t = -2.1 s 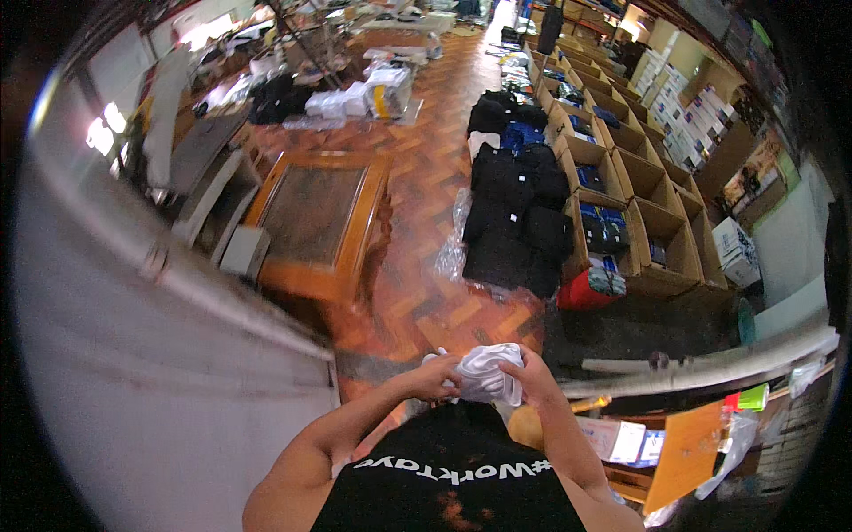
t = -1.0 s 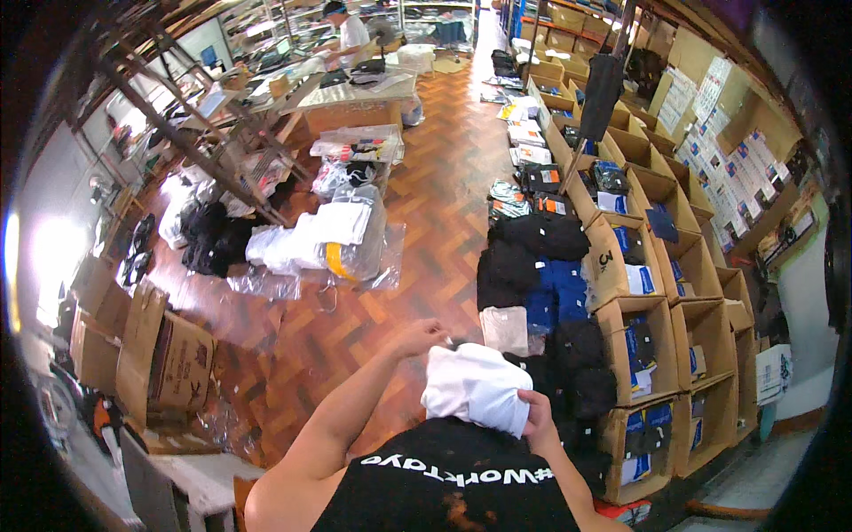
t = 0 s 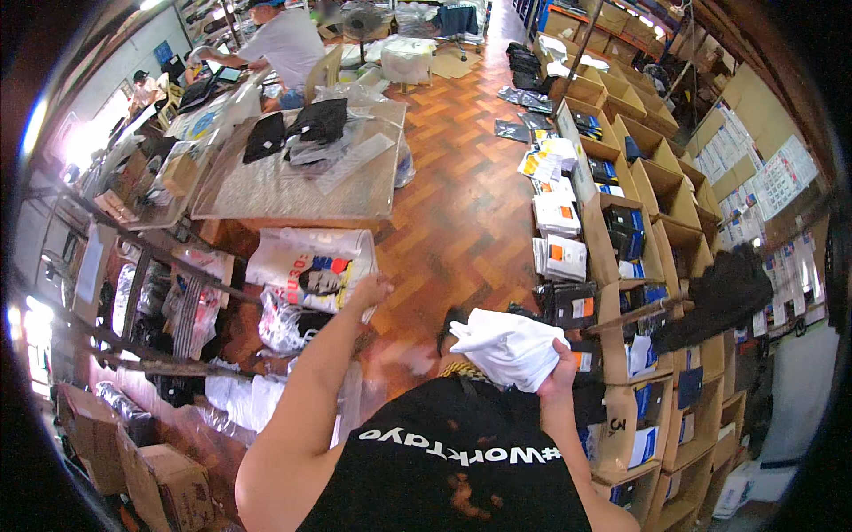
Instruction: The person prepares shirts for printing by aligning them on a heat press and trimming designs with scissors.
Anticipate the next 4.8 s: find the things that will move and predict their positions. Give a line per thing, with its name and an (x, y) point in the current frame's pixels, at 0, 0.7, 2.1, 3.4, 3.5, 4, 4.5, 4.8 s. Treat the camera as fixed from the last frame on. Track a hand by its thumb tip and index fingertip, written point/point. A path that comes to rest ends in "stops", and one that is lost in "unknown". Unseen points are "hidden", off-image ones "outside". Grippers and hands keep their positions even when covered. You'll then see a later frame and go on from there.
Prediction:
white T-shirt: (510, 348) (502, 140) (459, 40) outside outside hidden hidden hidden
left hand: (391, 289)/(388, 285) (403, 169)/(392, 161) (342, 99)/(336, 101) outside outside (458, 0)/(459, 2) outside outside
right hand: (556, 341)/(533, 327) (522, 119)/(513, 123) (470, 29)/(465, 32) (498, 46)/(499, 49) (503, 34)/(504, 36) (520, 27)/(522, 30) (527, 29)/(529, 31) (520, 4)/(521, 7)

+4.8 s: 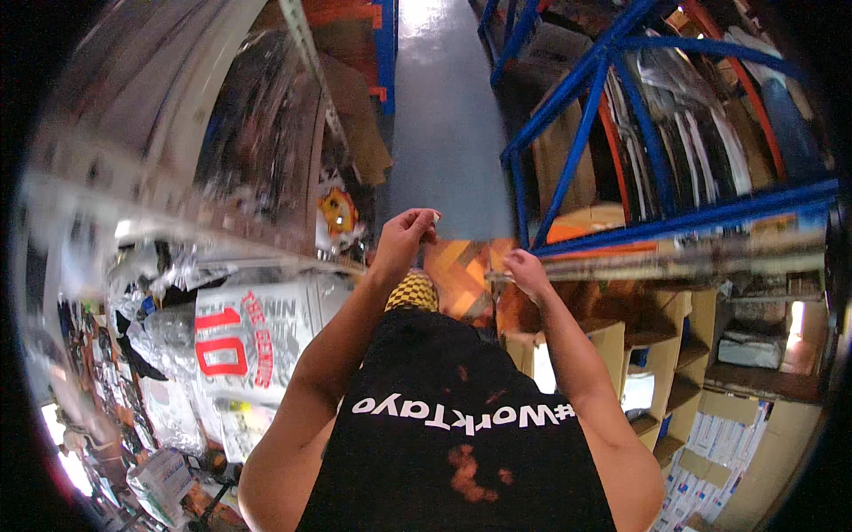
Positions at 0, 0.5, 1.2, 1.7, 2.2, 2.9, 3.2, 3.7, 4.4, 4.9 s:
white T-shirt: hidden hidden hidden hidden (633, 95) (628, 90) (636, 88) (652, 93) (524, 93) (495, 188)
small white sticker: (437, 215) (454, 130) (538, 85) hidden hidden hidden hidden (635, 118) hidden hidden
left hand: (435, 213)/(444, 220) (453, 124)/(451, 125) (530, 43)/(530, 48) (611, 85)/(607, 88) (632, 94)/(632, 95) (636, 87)/(635, 88) (633, 87)/(633, 88) (644, 80)/(650, 84) (537, 87)/(535, 92) (546, 183)/(544, 186)
right hand: (507, 264)/(508, 266) (458, 124)/(455, 134) (536, 82)/(542, 92) (639, 125)/(641, 127) (656, 139)/(660, 143) (647, 138)/(651, 141) (646, 139)/(650, 141) (634, 112)/(633, 115) (543, 73)/(552, 78) (494, 194)/(505, 207)

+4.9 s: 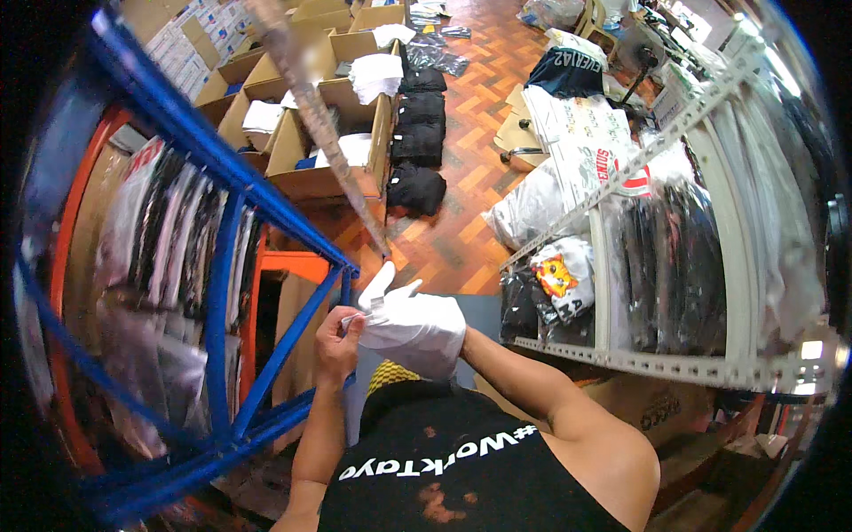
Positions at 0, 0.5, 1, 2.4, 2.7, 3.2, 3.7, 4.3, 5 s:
white T-shirt: (410, 327) (467, 172) (489, 26) outside outside outside outside outside outside
small white sticker: hidden hidden (501, 21) outside outside outside outside outside hidden
left hand: (361, 318)/(361, 319) (478, 121)/(475, 117) (493, 20)/(488, 18) outside outside outside outside outside outside
right hand: (404, 329)/(391, 316) (509, 159)/(503, 169) (502, 22)/(497, 28) outside outside outside outside stops

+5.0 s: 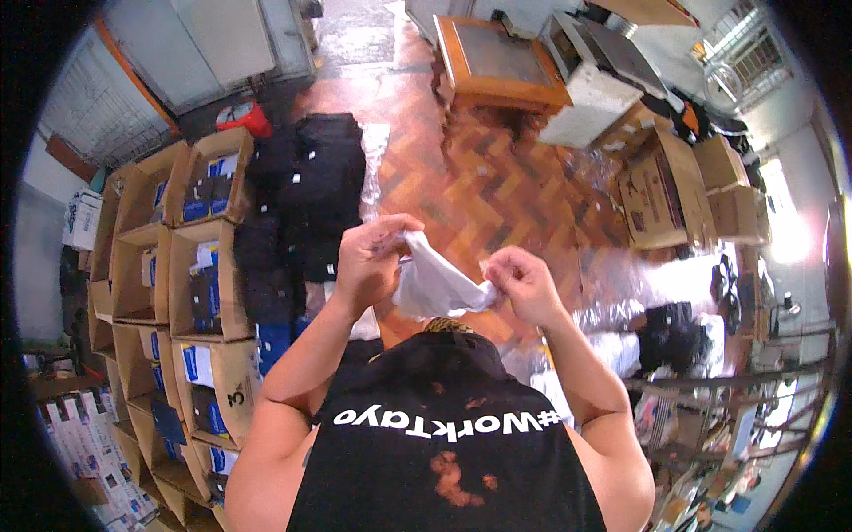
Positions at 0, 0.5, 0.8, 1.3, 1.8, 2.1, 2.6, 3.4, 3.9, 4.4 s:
white T-shirt: (437, 285) (390, 35) outside outside outside outside outside outside outside outside
left hand: (416, 247)/(417, 230) (365, 33)/(374, 32) outside outside outside outside outside outside outside outside
right hand: (489, 267)/(487, 271) (410, 33)/(407, 30) outside outside outside outside outside outside outside outside

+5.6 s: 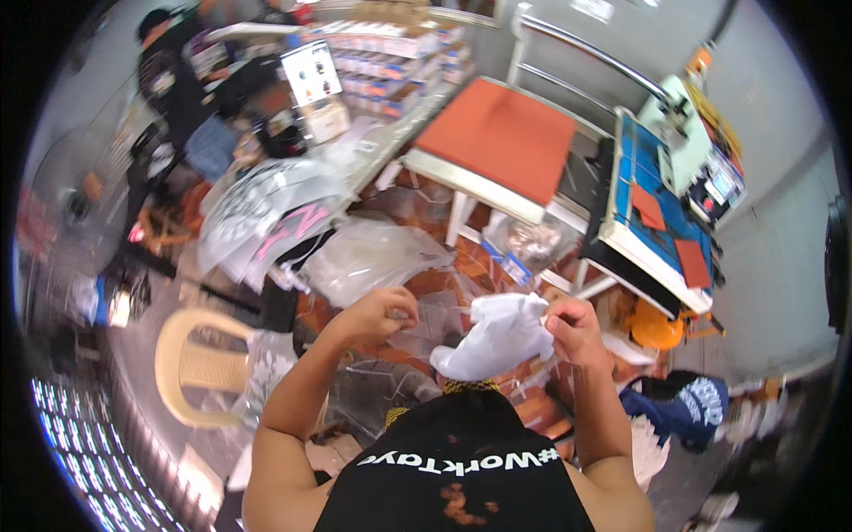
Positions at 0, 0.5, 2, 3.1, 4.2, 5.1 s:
white T-shirt: (498, 336) (509, 185) (484, 144) (470, 119) (490, 168) (480, 168)
left hand: (414, 331)/(421, 319) (460, 175)/(448, 165) (472, 134)/(477, 130) (442, 75)/(435, 70) (413, 144)/(420, 161) (388, 148)/(384, 160)
right hand: (539, 323)/(537, 325) (559, 201)/(558, 204) (517, 161)/(516, 160) (534, 168)/(533, 172) (556, 217)/(555, 218) (566, 199)/(567, 202)

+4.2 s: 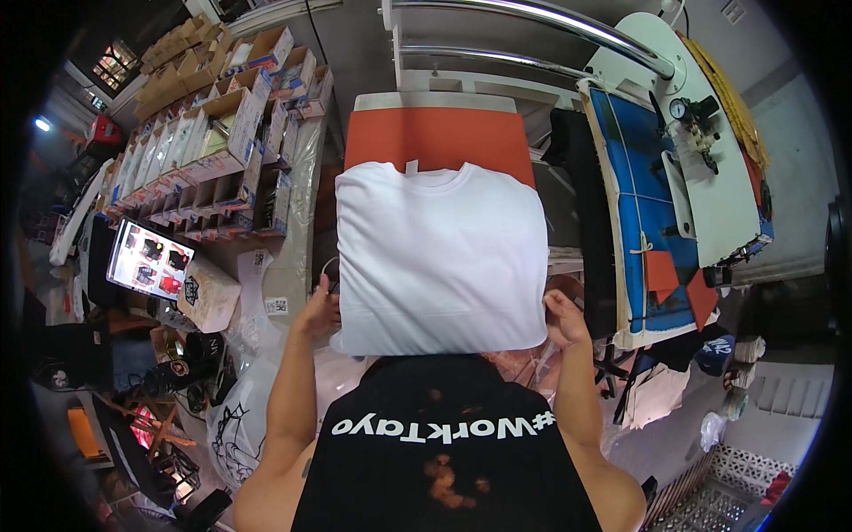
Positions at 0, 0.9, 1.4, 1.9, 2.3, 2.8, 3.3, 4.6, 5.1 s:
white T-shirt: (439, 259) (434, 284) (428, 290) (429, 360) (453, 356) (449, 270) (439, 249) (437, 273) (445, 270)
left hand: (324, 270)/(345, 280) (303, 305)/(307, 311) (315, 234)/(317, 226) (264, 332)/(258, 316) (255, 340)/(251, 325) (284, 199)/(284, 198) (322, 162)/(314, 159) (306, 321)/(312, 323) (361, 279)/(360, 273)
right hand: (547, 294)/(546, 294) (558, 282)/(559, 282) (534, 272)/(536, 270) (643, 356)/(644, 347) (649, 361)/(652, 351) (604, 225)/(605, 220) (552, 171)/(555, 170) (561, 359)/(558, 359) (536, 290)/(533, 292)

